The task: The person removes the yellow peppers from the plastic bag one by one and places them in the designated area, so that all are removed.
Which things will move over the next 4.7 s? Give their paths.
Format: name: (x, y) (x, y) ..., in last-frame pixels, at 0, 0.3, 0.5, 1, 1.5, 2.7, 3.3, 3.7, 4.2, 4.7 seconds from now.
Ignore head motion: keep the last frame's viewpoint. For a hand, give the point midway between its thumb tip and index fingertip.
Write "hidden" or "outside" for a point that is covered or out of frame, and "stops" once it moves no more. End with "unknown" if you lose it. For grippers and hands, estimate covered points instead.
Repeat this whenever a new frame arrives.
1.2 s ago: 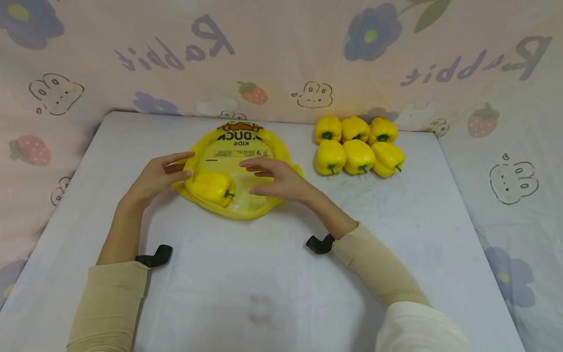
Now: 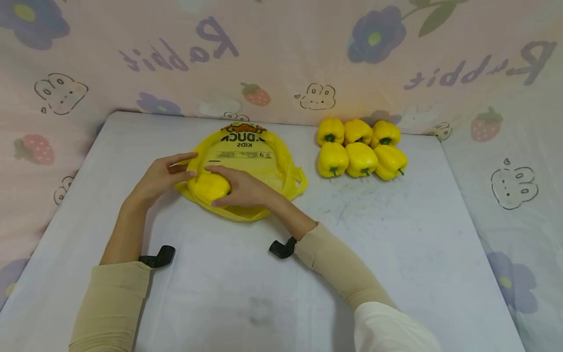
yellow bell pepper: (210, 187) (212, 188) (213, 187) (223, 177) (243, 173) (294, 172) (318, 179) (336, 184) (353, 190) (354, 190)
right hand: (208, 186) (208, 188) (209, 186) (218, 176) (239, 170) (293, 168) (319, 174) (339, 179) (357, 185) (358, 184)

